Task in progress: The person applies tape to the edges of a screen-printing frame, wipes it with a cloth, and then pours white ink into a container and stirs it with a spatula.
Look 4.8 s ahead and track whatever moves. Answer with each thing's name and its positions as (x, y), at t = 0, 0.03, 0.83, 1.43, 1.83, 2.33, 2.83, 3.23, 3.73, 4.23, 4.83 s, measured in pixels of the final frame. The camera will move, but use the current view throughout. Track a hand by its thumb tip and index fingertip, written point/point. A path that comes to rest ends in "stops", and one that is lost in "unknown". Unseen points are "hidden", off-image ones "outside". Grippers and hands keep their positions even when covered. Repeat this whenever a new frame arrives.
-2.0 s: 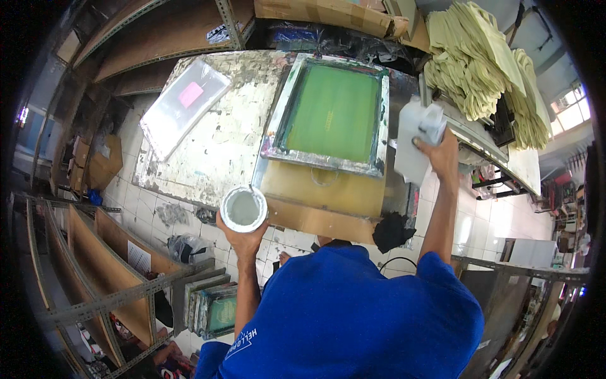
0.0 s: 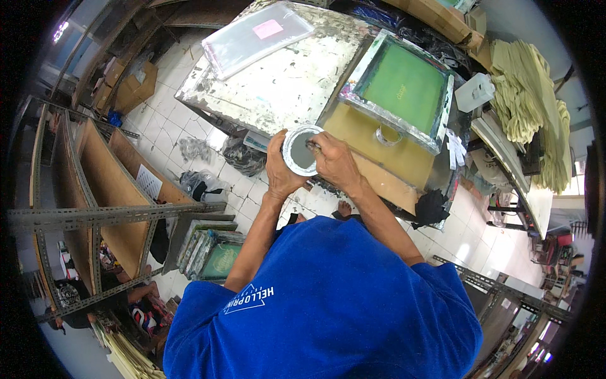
white ink can: (304, 151) (304, 151) (310, 152) (313, 151) (315, 149) (316, 149) (317, 150) (316, 147) (317, 149) (318, 150) (312, 147)
thin metal stirring spatula: (312, 145) (311, 145) (320, 147) (320, 147) (323, 141) (320, 148) (325, 138) (328, 140) (328, 137) (327, 139) (321, 141)
left hand: (316, 165)/(283, 134) (316, 166)/(284, 134) (320, 167)/(291, 134) (323, 167)/(294, 133) (324, 167)/(296, 133) (326, 167)/(299, 133) (327, 168)/(300, 132) (326, 167)/(298, 130) (327, 167)/(300, 132) (328, 167)/(301, 132) (329, 167)/(296, 129)
right hand: (314, 150)/(313, 144) (314, 149)/(313, 144) (319, 152)/(319, 145) (319, 148)/(321, 146) (322, 144)/(323, 139) (321, 151)/(321, 146) (325, 143)/(327, 137) (326, 144)/(328, 139) (327, 141)/(331, 138) (327, 143)/(329, 138) (323, 144)/(322, 138)

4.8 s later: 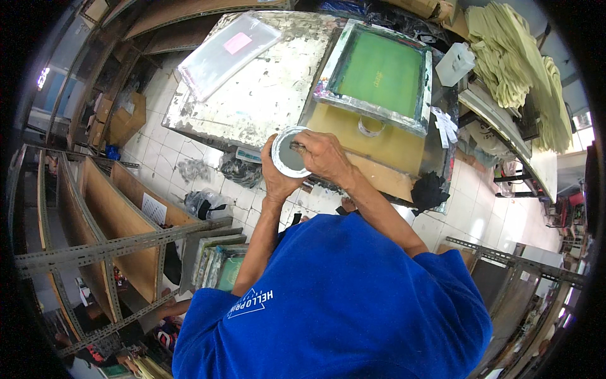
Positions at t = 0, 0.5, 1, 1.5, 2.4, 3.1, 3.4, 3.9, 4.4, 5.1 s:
white ink can: (293, 153) (293, 151) (297, 152) (305, 148) (306, 135) (319, 131) (321, 122) (327, 133) stops
translucent plastic jug: (454, 64) (454, 64) (454, 64) (454, 64) (459, 60) (468, 80) (450, 115) (367, 140) stops
thin metal stirring spatula: (297, 146) (296, 146) (303, 140) (310, 140) hidden (331, 126) (337, 119) (345, 129) hidden hidden
left hand: (313, 169)/(274, 138) (315, 170)/(274, 138) (317, 166)/(280, 137) (320, 161)/(287, 134) (326, 152)/(282, 129) (335, 144)/(298, 126) (331, 138)/(300, 114) (338, 146)/(317, 117) stops
right hand: (300, 149)/(298, 143) (300, 150)/(299, 147) (303, 143)/(306, 140) (309, 143)/(309, 138) (449, 72)/(479, 81) (464, 82)/(482, 76) (448, 128)/(455, 101) (381, 157)/(383, 136) (382, 151)/(379, 135) (379, 147)/(375, 132)

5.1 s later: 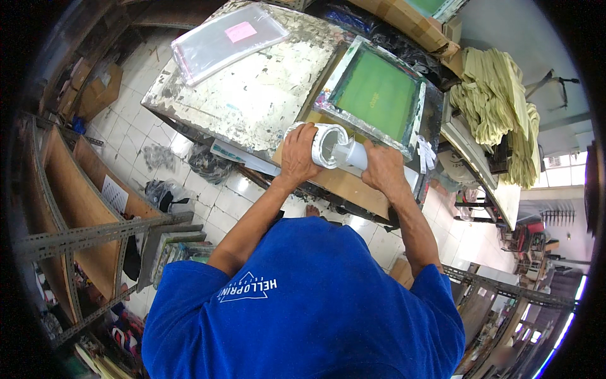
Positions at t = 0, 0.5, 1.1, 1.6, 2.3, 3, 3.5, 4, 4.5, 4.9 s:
white ink can: (323, 145) (321, 145) (313, 134) (245, 162) (239, 173) (218, 160) (206, 166) (268, 154) (309, 164) (305, 156)
translucent plastic jug: (362, 158) (362, 157) (399, 154) (458, 114) (450, 100) stops
thin metal stirring spatula: hidden hidden (326, 126) (283, 137) (207, 162) (201, 144) (194, 153) (266, 140) (315, 155) (316, 158)
black cloth rag: (392, 218) (392, 218) (392, 218) (392, 218) (392, 218) (305, 160) (362, 181) (408, 190) (416, 199) (416, 199)
left hand: (327, 159)/(317, 128) (326, 158)/(310, 127) (331, 158)/(291, 121) (270, 175)/(220, 162) (258, 180)/(223, 171) (242, 177)/(194, 153) (228, 183)/(182, 160) (285, 178)/(244, 137) (317, 181)/(304, 142) (311, 172)/(289, 136)
right hand: (372, 167)/(370, 152) (370, 165)/(368, 150) (387, 170)/(402, 142) (452, 112)/(465, 115) (433, 151)/(444, 140) (308, 171)/(317, 156) (358, 189)/(378, 178) (403, 194)/(425, 189) (313, 162)/(316, 148) (320, 162)/(320, 155)

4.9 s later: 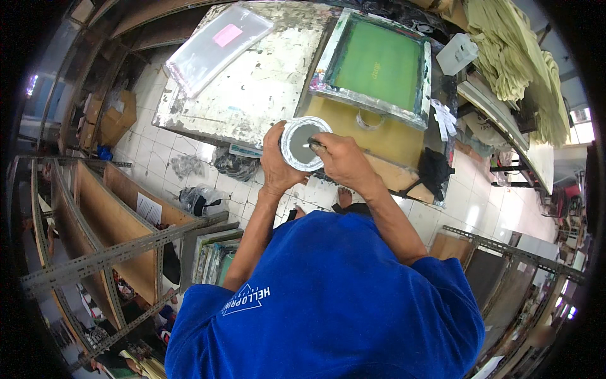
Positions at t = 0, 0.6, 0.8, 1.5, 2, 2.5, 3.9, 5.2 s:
white ink can: (305, 144) (298, 144) (296, 145) (295, 144) (292, 145) stops
thin metal stirring spatula: (312, 145) (307, 139) (307, 144) (303, 146) (302, 136) (301, 142) (298, 137) (297, 133)
left hand: (315, 159)/(284, 127) (309, 159)/(277, 128) (307, 158)/(274, 128) (307, 160)/(275, 128) (306, 162)/(271, 129) stops
right hand: (316, 148)/(316, 141) (314, 143)/(312, 136) (313, 145)/(311, 139) (306, 147)/(307, 141) (304, 143)/(308, 137) (303, 142)/(307, 138) (299, 143)/(302, 136) (299, 142)/(300, 134)

